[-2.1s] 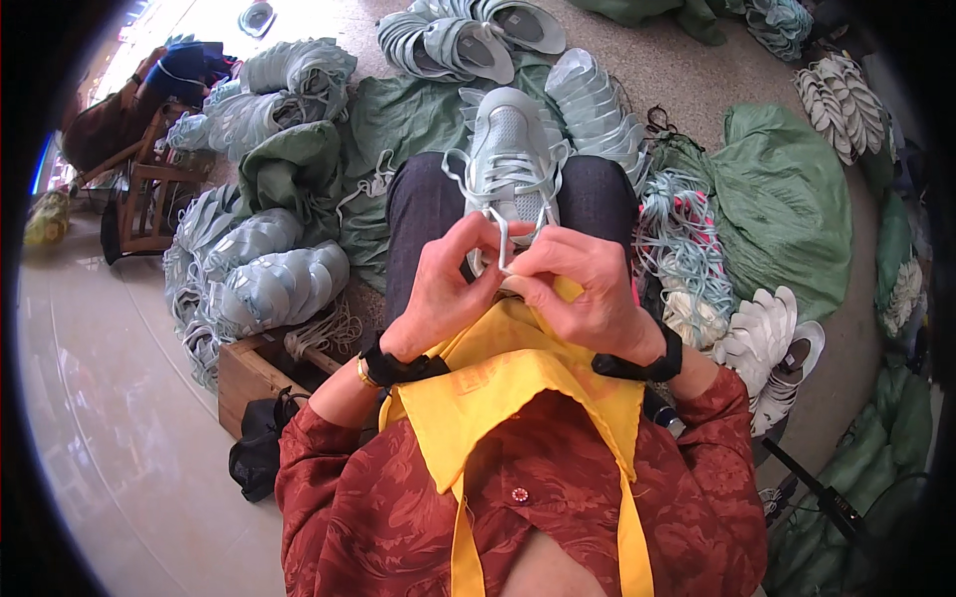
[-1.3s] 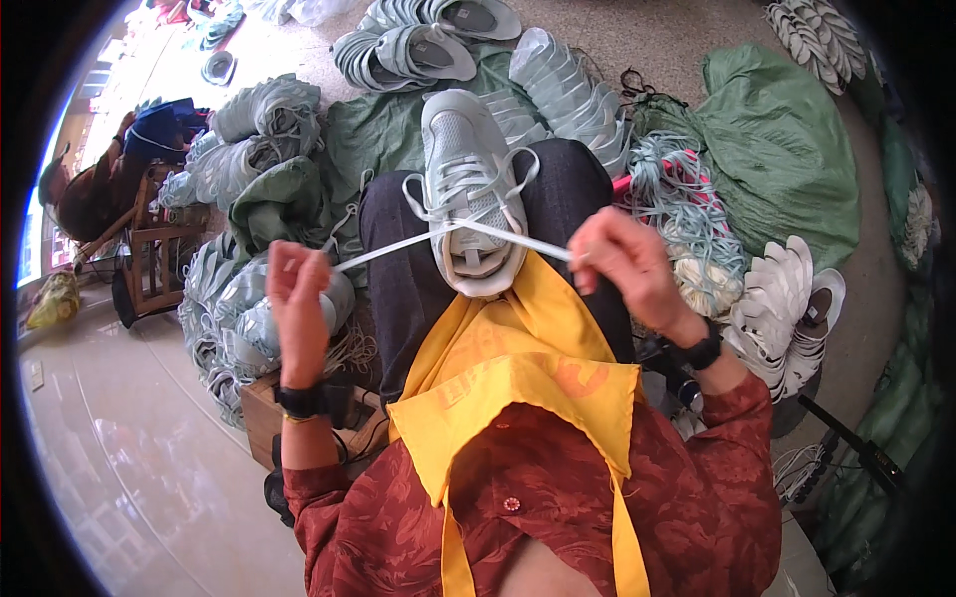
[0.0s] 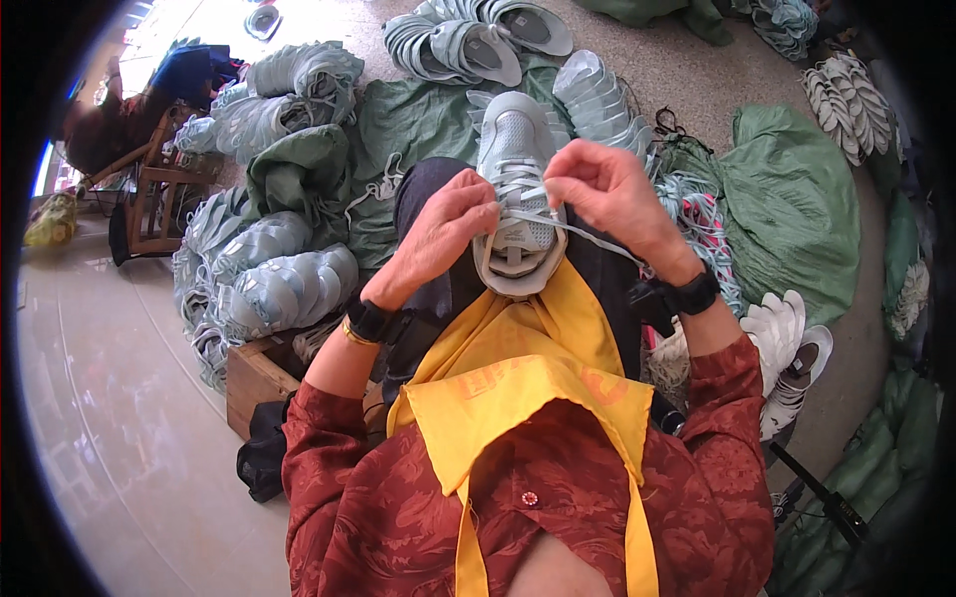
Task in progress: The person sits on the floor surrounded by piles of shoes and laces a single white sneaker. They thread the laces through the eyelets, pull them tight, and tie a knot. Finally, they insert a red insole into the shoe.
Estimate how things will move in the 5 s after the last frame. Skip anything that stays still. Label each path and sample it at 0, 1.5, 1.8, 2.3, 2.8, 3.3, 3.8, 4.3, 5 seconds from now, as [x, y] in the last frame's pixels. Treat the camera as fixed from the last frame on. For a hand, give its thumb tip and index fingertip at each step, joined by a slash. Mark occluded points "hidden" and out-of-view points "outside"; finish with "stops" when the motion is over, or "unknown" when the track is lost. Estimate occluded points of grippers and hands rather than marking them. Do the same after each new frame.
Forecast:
left hand: [498, 208]/[486, 225] [477, 209]/[461, 207] [477, 205]/[463, 205] [468, 197]/[466, 192] [466, 208]/[448, 194] [466, 238]/[452, 233] [425, 245]/[417, 242] [340, 272]/[336, 269] [333, 289]/[328, 283]
right hand: [548, 181]/[546, 182] [569, 226]/[572, 224] [567, 229]/[573, 231] [573, 225]/[578, 224] [572, 200]/[574, 207] [589, 233]/[597, 221] [626, 230]/[624, 220] [696, 255]/[688, 246] [675, 264]/[676, 259]

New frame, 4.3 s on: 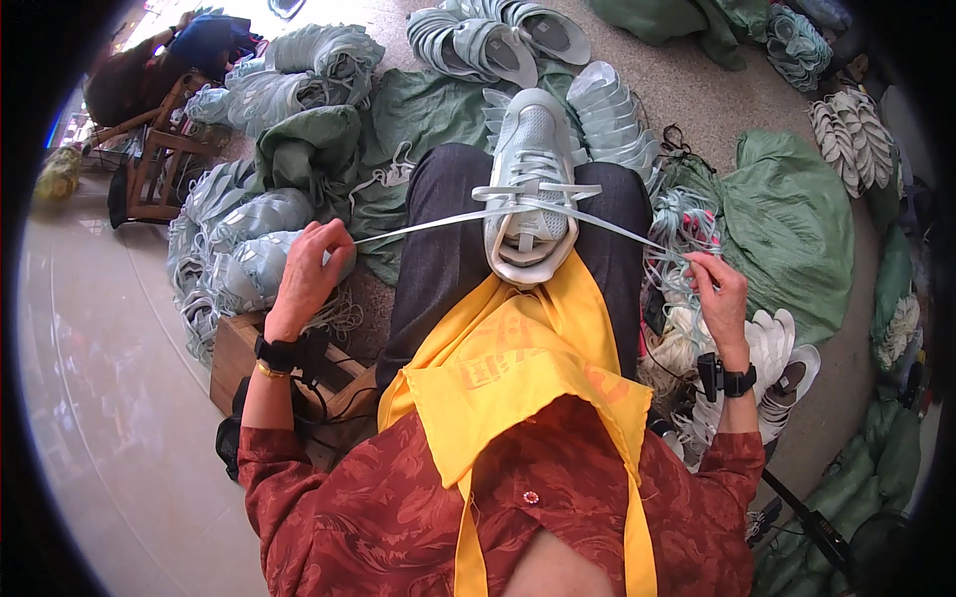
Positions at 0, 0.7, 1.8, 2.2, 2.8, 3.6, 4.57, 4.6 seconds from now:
left hand: [345, 247]/[342, 243] [336, 263]/[333, 257] [493, 212]/[489, 213] [494, 214]/[488, 215] [480, 210]/[480, 209] [485, 206]/[480, 204] [496, 202]/[485, 198] [498, 201]/[486, 197]
right hand: [695, 263]/[688, 254] [675, 271]/[676, 266] [578, 215]/[579, 206] [597, 214]/[598, 207] [586, 210]/[588, 205] [595, 219]/[593, 212] [590, 217]/[585, 200] [591, 219]/[585, 202]

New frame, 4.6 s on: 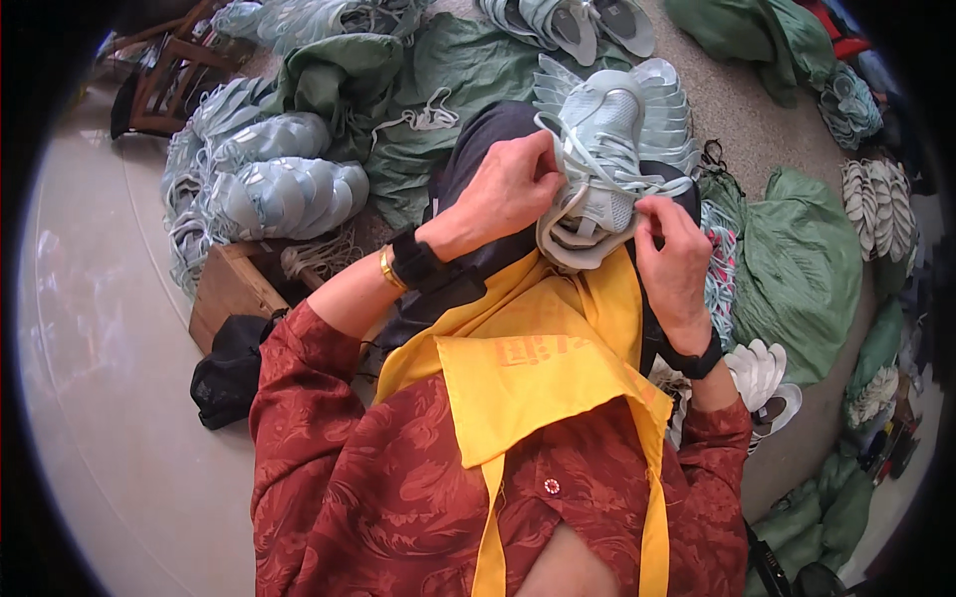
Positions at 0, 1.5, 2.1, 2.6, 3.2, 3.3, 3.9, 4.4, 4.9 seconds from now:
pale blue sneaker upper: [596, 169] [596, 163] [596, 166] [600, 167] [593, 169] [592, 169] [590, 163] [508, 130] [541, 6]
pale blue shoelace: [602, 167] [595, 165] [599, 172] [600, 177] [593, 178] [592, 178] [583, 150] [469, 104] outside
left hand: [558, 175]/[546, 167] [554, 192]/[549, 180] [558, 177]/[546, 177] [529, 182]/[525, 172] [495, 184]/[491, 175] [513, 203]/[507, 197] [558, 261]/[562, 237] [498, 217]/[489, 154] [522, 101]/outside
right hand: [646, 219]/[646, 200] [594, 232]/[599, 233] [629, 228]/[644, 222] [645, 211]/[649, 208] [661, 221]/[670, 214] [637, 230]/[654, 215] [624, 196]/[641, 180] [593, 251]/[588, 231] [591, 251]/[600, 225]

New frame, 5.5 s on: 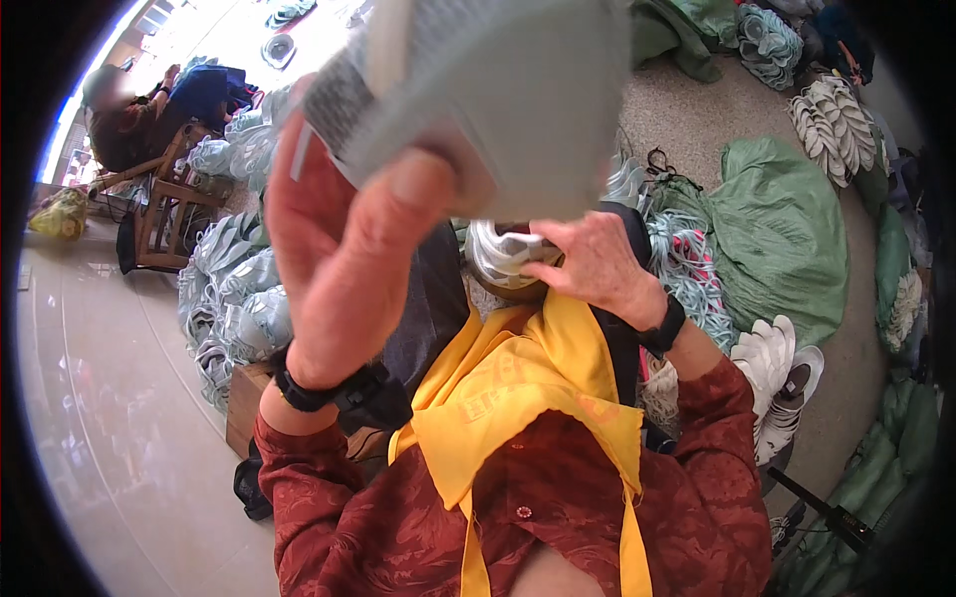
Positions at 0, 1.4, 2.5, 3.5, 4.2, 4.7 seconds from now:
pale blue sneaker upper: [478, 97] [492, 203] hidden hidden hidden hidden
pale blue shoelace: [303, 146] [468, 207] hidden hidden hidden hidden
stack of pale blue sneaker uppers: [505, 251] [558, 218] [514, 224] [517, 228] [520, 226] [520, 216]
pale blue shoelace: hidden hidden hidden hidden [704, 226] [609, 262]
left hand: [358, 183]/[362, 64] [528, 287]/[547, 266] [481, 268]/[482, 249] [479, 277]/[473, 261] [484, 266]/[480, 248] [581, 280]/[575, 283]
right hand: [536, 259]/[544, 234] [587, 307]/[595, 276] [535, 317]/[521, 291] [656, 268]/[662, 267] [720, 225]/[713, 226] [601, 290]/[606, 286]

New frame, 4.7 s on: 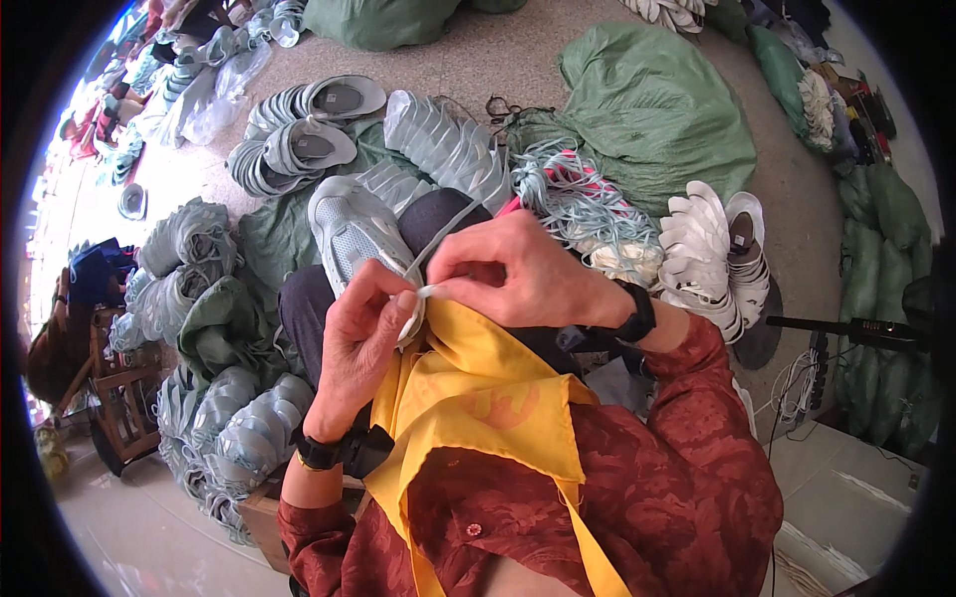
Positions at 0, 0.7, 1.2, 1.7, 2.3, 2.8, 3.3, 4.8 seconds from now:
stack of pale blue sneaker uppers: [360, 246] [360, 246] [360, 246] [362, 259] [369, 256] [368, 257] [374, 259] [380, 260]
pale blue shoelace: [433, 257] [480, 236] [442, 252] [382, 277] [393, 287] [391, 267] [382, 240] [364, 233]
left hand: [415, 291]/[415, 295] [350, 330]/[342, 340] [392, 299]/[380, 299] [368, 284]/[341, 284] [371, 302]/[351, 289] [368, 302]/[349, 299] [359, 245]/[335, 244] [361, 242]/[340, 250]
right hand: [438, 289]/[442, 281] [627, 149]/[625, 151] [523, 166]/[512, 149] [395, 263]/[393, 258] [407, 273]/[404, 267] [398, 266]/[401, 260] [386, 239]/[390, 231] [367, 228]/[373, 223]

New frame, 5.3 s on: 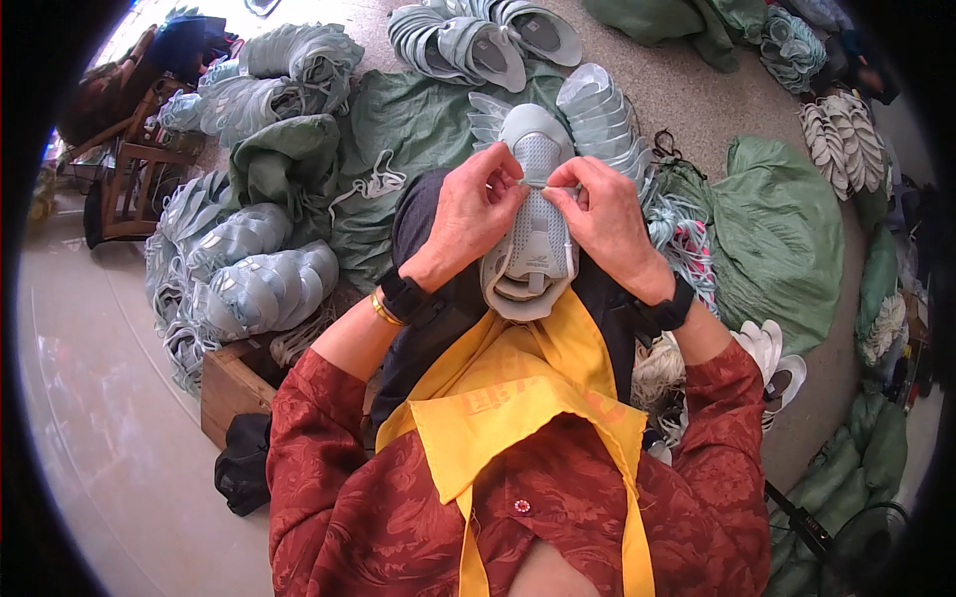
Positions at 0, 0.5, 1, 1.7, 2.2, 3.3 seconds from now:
pale blue shoelace: [535, 184] [536, 184] [515, 184] stops
left hand: [522, 187]/[513, 177] [521, 181]/[516, 173] [389, 203]/[384, 202] [400, 204]/[399, 196] [376, 192]/[372, 189] [126, 257]/[126, 259]
right hand: [552, 192]/[560, 187] [550, 185]/[558, 181] [588, 203]/[587, 186] [599, 209]/[599, 194] [645, 211]/[640, 199] [775, 303]/[773, 291]

